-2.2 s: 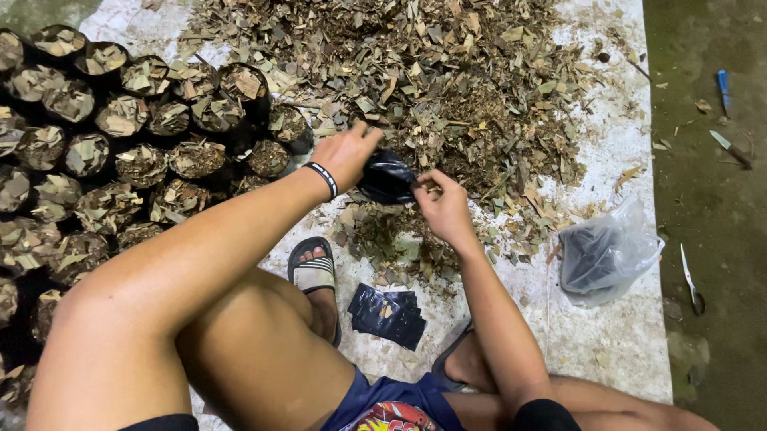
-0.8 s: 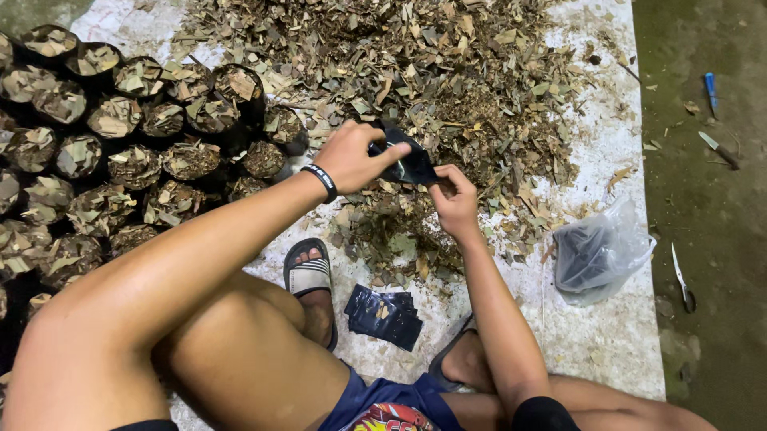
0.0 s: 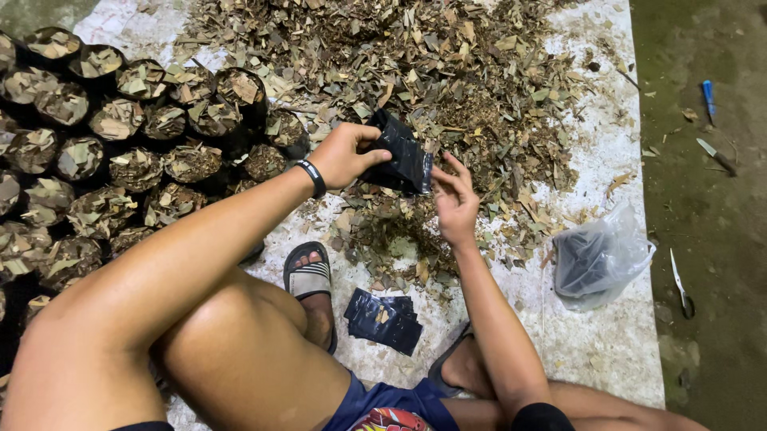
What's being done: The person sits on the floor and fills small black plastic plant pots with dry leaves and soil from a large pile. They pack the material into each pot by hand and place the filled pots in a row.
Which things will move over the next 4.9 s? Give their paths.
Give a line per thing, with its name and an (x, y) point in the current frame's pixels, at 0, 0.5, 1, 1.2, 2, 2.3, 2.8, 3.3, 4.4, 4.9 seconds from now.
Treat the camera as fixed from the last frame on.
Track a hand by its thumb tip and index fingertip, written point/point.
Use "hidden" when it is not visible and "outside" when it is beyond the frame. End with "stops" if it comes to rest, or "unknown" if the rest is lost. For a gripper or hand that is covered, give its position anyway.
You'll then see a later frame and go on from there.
small black plastic plant pot bag: (399, 157) (412, 183) (405, 159) (403, 166) (408, 176) (403, 176) (386, 189) (341, 186) (341, 196) (338, 199)
left hand: (389, 158)/(389, 151) (393, 170)/(390, 175) (385, 150)/(383, 157) (384, 151)/(380, 153) (378, 168)/(384, 137) (375, 167)/(392, 148) (359, 186)/(376, 174) (315, 179)/(321, 173) (318, 193)/(323, 189) (314, 199)/(323, 190)
right hand: (439, 188)/(431, 174) (444, 181)/(441, 185) (450, 188)/(448, 183) (448, 192)/(446, 188) (445, 183)/(440, 185) (425, 194)/(418, 193) (427, 200)/(436, 186) (361, 230)/(359, 205) (424, 283)/(414, 257) (399, 269)/(396, 236)

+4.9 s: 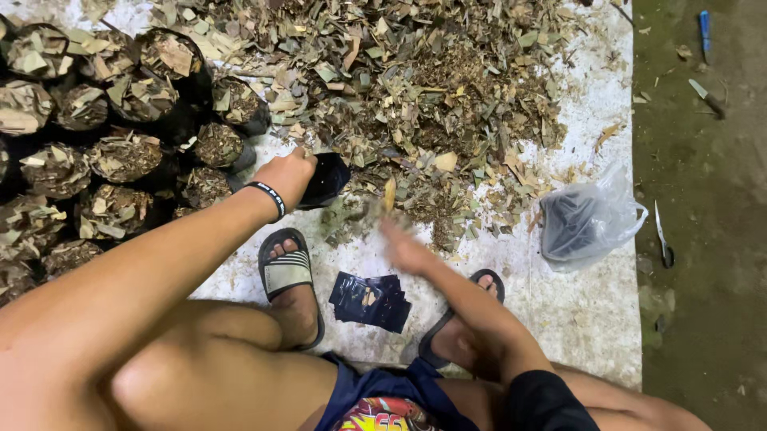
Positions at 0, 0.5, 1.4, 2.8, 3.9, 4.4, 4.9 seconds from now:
small black plastic plant pot bag: (324, 180) (321, 183) (321, 185) (420, 206) (420, 211) (418, 216) (413, 207)
left hand: (295, 182)/(304, 170) (294, 180)/(303, 170) (294, 184)/(304, 175) (404, 198)/(410, 177) (406, 218)/(420, 186) (406, 225)/(416, 188) (405, 220)/(404, 182)
right hand: (392, 248)/(387, 212) (381, 211)/(400, 153) (433, 186)/(459, 156) (440, 177)/(444, 170) (427, 220)/(418, 201) (419, 219)/(414, 198) (420, 210)/(412, 198)

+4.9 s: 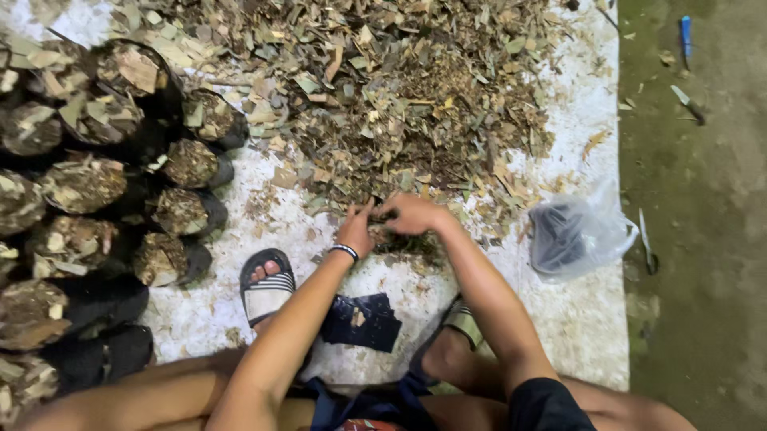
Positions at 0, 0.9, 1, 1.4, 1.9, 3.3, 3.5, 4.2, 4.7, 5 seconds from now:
small black plastic plant pot bag: (381, 223) (381, 225) (381, 223) (388, 219) (380, 232) (373, 225) (373, 227) (372, 230) stops
left hand: (373, 235)/(371, 196) (377, 235)/(368, 197) (378, 233)/(371, 196) (380, 235)/(371, 198) (365, 239)/(371, 207) (343, 199)/(337, 199) (366, 234)/(354, 238) (362, 233)/(357, 233) (361, 235)/(349, 234) (356, 230)/(352, 231)
right hand: (388, 226)/(379, 213) (421, 197)/(406, 186) (423, 198)/(417, 180) (413, 202)/(430, 185) (396, 239)/(381, 220) (388, 218)/(383, 206) (389, 222)/(382, 207) (384, 237)/(376, 234) (375, 222)/(370, 214) (386, 239)/(360, 233)

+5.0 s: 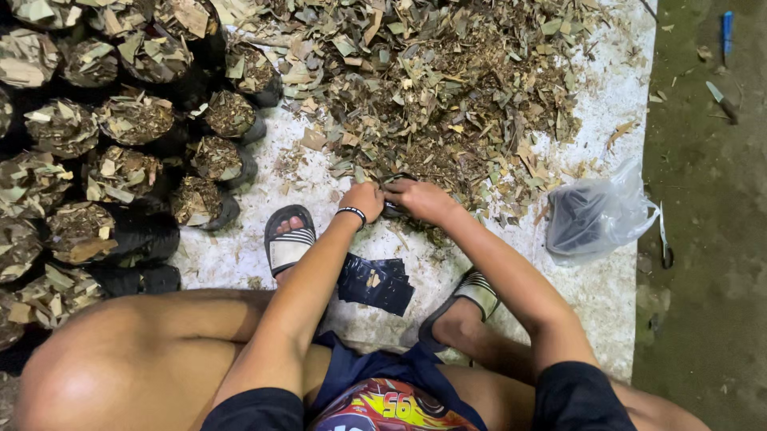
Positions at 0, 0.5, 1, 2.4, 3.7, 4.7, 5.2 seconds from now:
small black plastic plant pot bag: (394, 199) (390, 204) (390, 201) (385, 212) (384, 208) (390, 211) (391, 211)
right hand: (409, 206)/(385, 196) (395, 207)/(394, 205) (406, 201)/(392, 193) (399, 222)/(382, 205) (386, 220)/(380, 206) (396, 220)/(384, 209) (393, 220)/(391, 217)

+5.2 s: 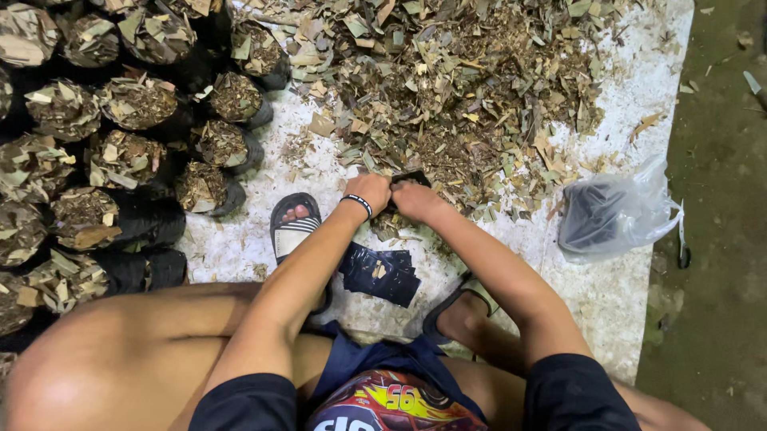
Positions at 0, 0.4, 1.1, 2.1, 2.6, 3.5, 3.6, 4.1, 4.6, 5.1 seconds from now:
left hand: (387, 189)/(383, 189) (401, 186)/(381, 189) (392, 191)/(387, 190) (390, 193)/(383, 168) (390, 192)/(405, 182) (389, 203)/(397, 170) (391, 202)/(399, 170) (391, 200)/(400, 170) (391, 199)/(405, 165) (394, 205)/(407, 165)
right hand: (402, 202)/(400, 199) (411, 197)/(399, 178) (413, 211)/(394, 199) (429, 222)/(439, 176) (439, 216)/(427, 191) (416, 199)/(406, 179) (410, 199)/(401, 179) (404, 208)/(395, 192) (402, 199)/(401, 195) (421, 213)/(407, 204)

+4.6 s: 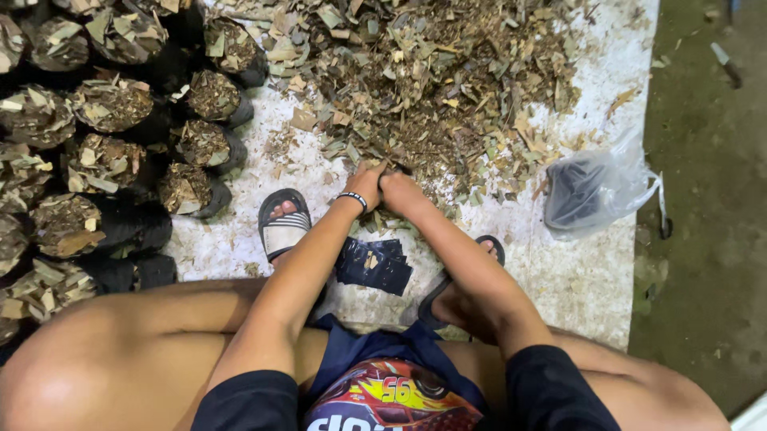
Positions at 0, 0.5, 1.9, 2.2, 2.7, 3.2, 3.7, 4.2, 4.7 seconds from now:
left hand: (375, 193)/(386, 158) (378, 199)/(388, 158) (386, 169)/(378, 157) (381, 171)/(382, 164) (377, 174)/(374, 170) (380, 169)/(382, 163) (382, 172)/(383, 170) (384, 174)/(381, 160) (384, 179)/(379, 166)
right hand: (386, 192)/(385, 188) (405, 206)/(391, 198) (412, 186)/(411, 178) (441, 159)/(452, 148) (413, 175)/(409, 160) (383, 204)/(386, 174) (372, 200)/(383, 180) (408, 196)/(414, 184) (403, 203)/(403, 183)

